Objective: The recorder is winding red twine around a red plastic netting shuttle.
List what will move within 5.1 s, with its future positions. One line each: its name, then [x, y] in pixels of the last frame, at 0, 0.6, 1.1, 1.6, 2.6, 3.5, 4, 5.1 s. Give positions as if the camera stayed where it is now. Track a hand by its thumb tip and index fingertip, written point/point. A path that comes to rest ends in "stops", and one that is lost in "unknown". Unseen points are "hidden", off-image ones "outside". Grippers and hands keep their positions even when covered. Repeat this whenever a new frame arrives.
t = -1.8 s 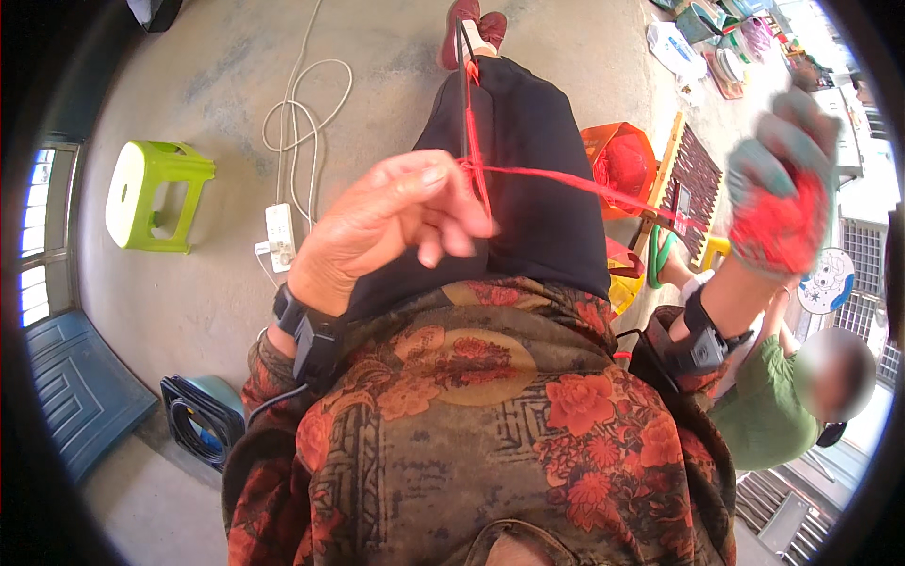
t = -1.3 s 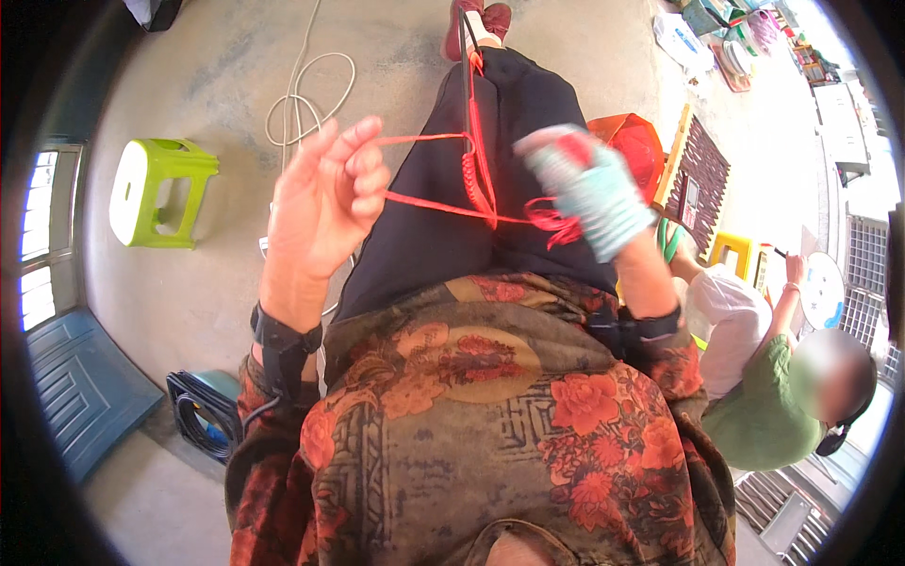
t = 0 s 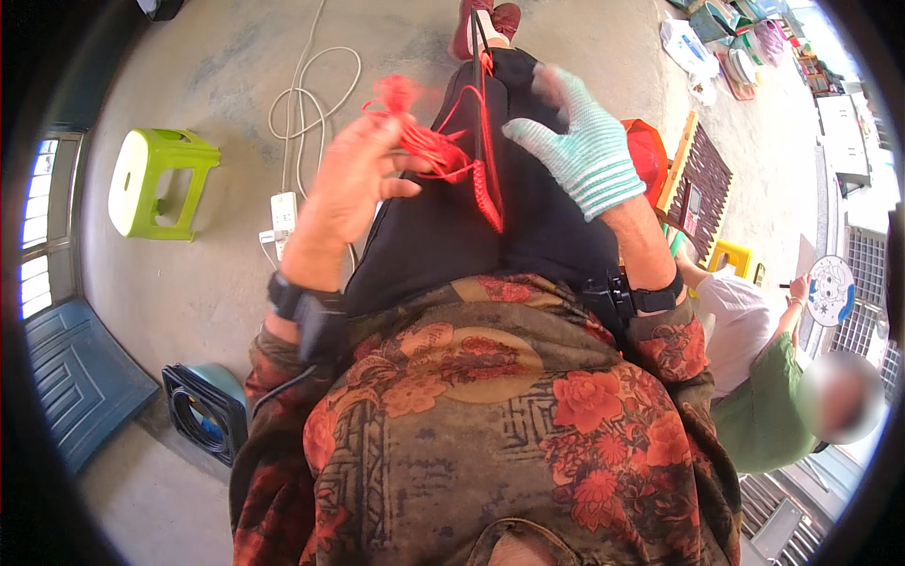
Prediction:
bundle of red twine: [420, 134] [436, 179] [398, 113] [586, 129] [524, 235] [495, 219] [483, 258] [504, 182]
black hanger partly wrapped in red twine: [485, 125] [485, 125] [485, 125] [485, 125] [503, 135] [492, 123] [476, 122] [489, 134]
left hand: [401, 123]/[414, 119] [468, 175]/[461, 148] [402, 125]/[399, 98] [457, 130]/[463, 118] [414, 263]/[418, 280] [475, 164]/[485, 180] [467, 221]/[470, 231] [495, 200]/[500, 181]
right hand: [516, 123]/[544, 73] [613, 145]/[585, 152] [571, 135]/[561, 121] [628, 125]/[620, 125] [485, 238]/[490, 222] [477, 236]/[494, 212] [473, 277]/[487, 252] [521, 175]/[512, 150]

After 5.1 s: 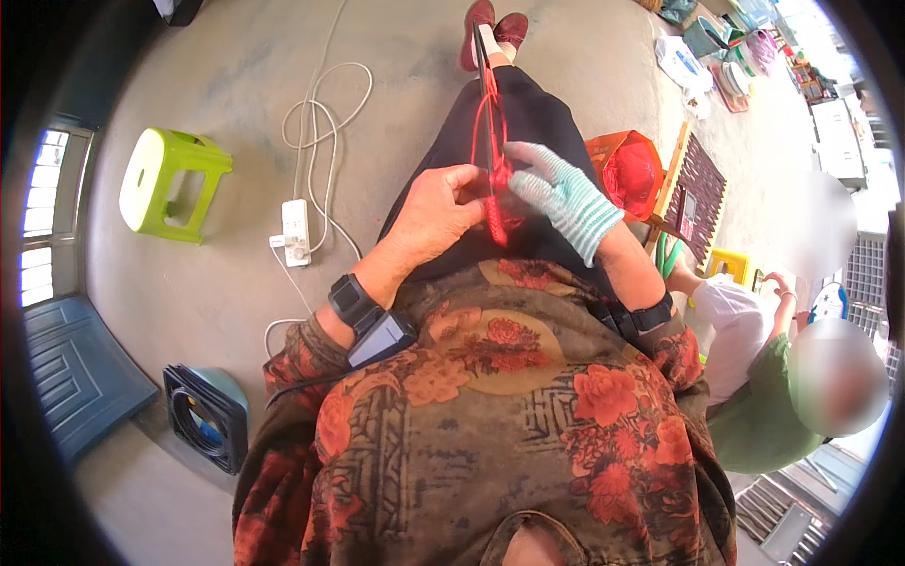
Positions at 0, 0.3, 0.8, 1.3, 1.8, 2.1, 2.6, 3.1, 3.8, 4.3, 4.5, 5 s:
bundle of red twine: [501, 184] [413, 161] [239, 142] [475, 183] [363, 132] [481, 199] [673, 305] [807, 326] [728, 183] [664, 219] [523, 213] [514, 209]
left hand: [492, 201]/[496, 184] [397, 139]/[416, 139] [195, 116]/[231, 99] [500, 218]/[477, 193] [355, 141]/[358, 123] [468, 204]/[468, 189] [470, 150]/[516, 177] [442, 150]/[496, 198] [419, 174]/[430, 182] [373, 124]/[426, 133] [350, 196]/[396, 200] [356, 249]/[391, 264]
right hand: [515, 175]/[507, 155] [535, 172]/[557, 111] [625, 182]/[589, 189] [646, 277]/[620, 268] [497, 187]/[495, 177] [503, 211]/[497, 185] [759, 292]/[722, 247] [879, 263]/[877, 262] [767, 178]/[758, 146] [654, 202]/[644, 181] [505, 241]/[510, 202] [503, 222]/[512, 199]

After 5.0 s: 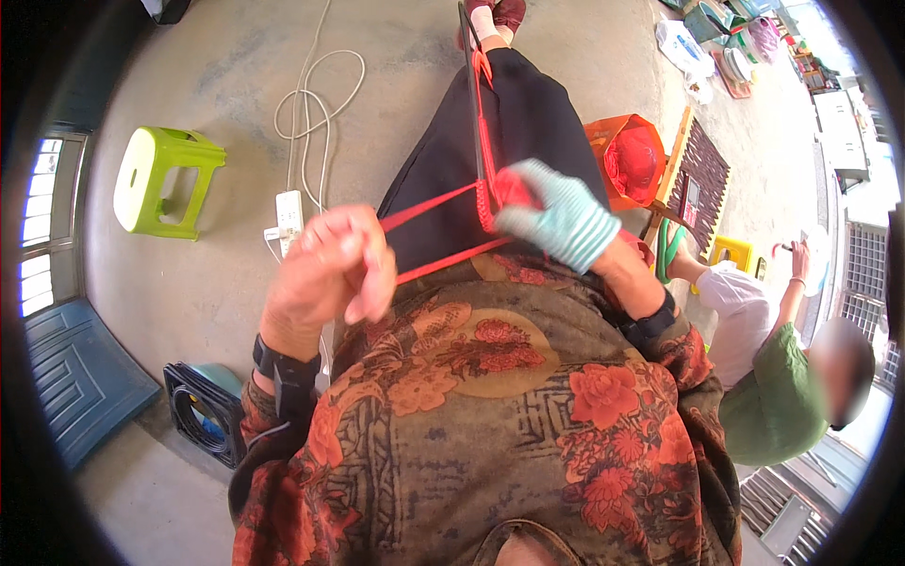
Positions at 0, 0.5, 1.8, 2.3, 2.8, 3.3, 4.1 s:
bundle of red twine: [512, 195] [490, 166] [386, 129] [474, 155] [605, 221] [551, 236] [409, 152]
left hand: [339, 241]/[378, 257] [488, 190]/[489, 180] [382, 133]/[390, 112] [447, 164]/[454, 133] [330, 136]/[396, 140] [373, 253]/[382, 271] [382, 128]/[406, 134]
right hand: [500, 208]/[510, 184] [504, 169]/[499, 153] [585, 124]/[583, 109] [533, 165]/[536, 156] [604, 141]/[556, 137] [516, 178]/[497, 179] [529, 126]/[540, 90]

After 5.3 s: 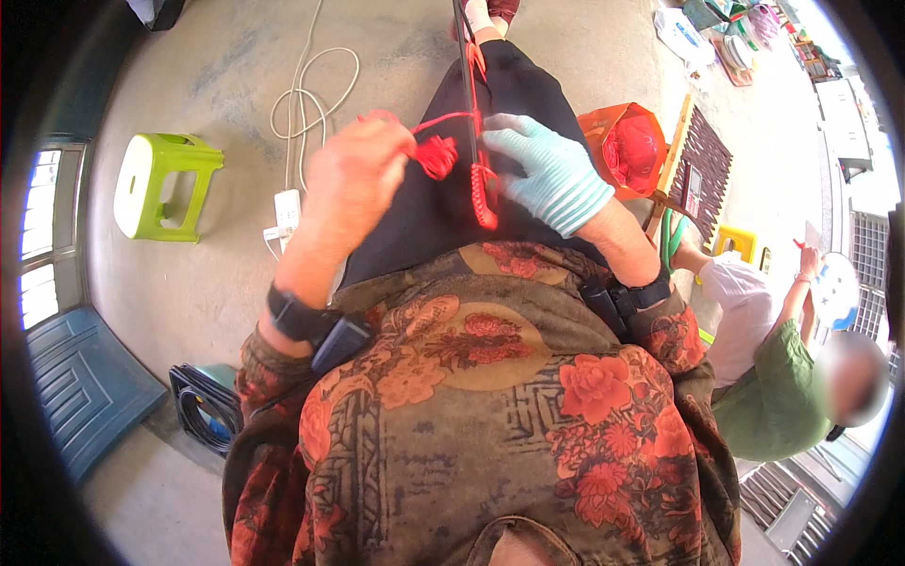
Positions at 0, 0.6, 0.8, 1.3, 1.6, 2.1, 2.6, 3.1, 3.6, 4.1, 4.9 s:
bundle of red twine: [421, 150] [702, 263] [574, 196] [601, 162] [626, 148] [477, 160] [343, 130] [404, 149] [405, 133] [471, 150] [548, 198]
left hand: [401, 151]/[407, 136] [431, 94]/[501, 105] [371, 118]/[430, 125] [414, 199]/[424, 220] [382, 104]/[421, 102] [465, 184]/[465, 171] [287, 127]/[313, 109] [425, 150]/[418, 131] [397, 144]/[406, 129] [448, 158]/[450, 145] [355, 137]/[399, 144]
right hand: [504, 170]/[493, 146] [758, 192]/[716, 142] [547, 152]/[524, 141] [629, 100]/[604, 101] [637, 94]/[626, 93] [494, 157]/[485, 131] [483, 134]/[500, 64] [533, 116]/[521, 138] [562, 127]/[551, 109] [500, 160]/[501, 149] [523, 148]/[509, 152]

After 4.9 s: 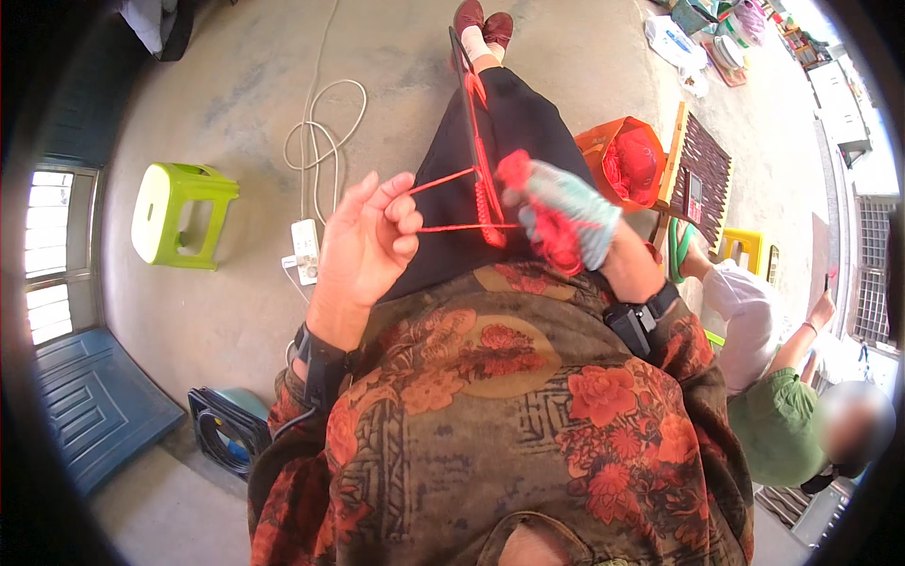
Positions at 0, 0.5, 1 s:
bundle of red twine: [544, 219] [576, 200] [492, 196]
left hand: [366, 175]/[406, 179] [400, 258]/[410, 278] [464, 194]/[470, 179]
right hand: [519, 175]/[507, 179] [580, 138]/[563, 150] [494, 168]/[490, 162]

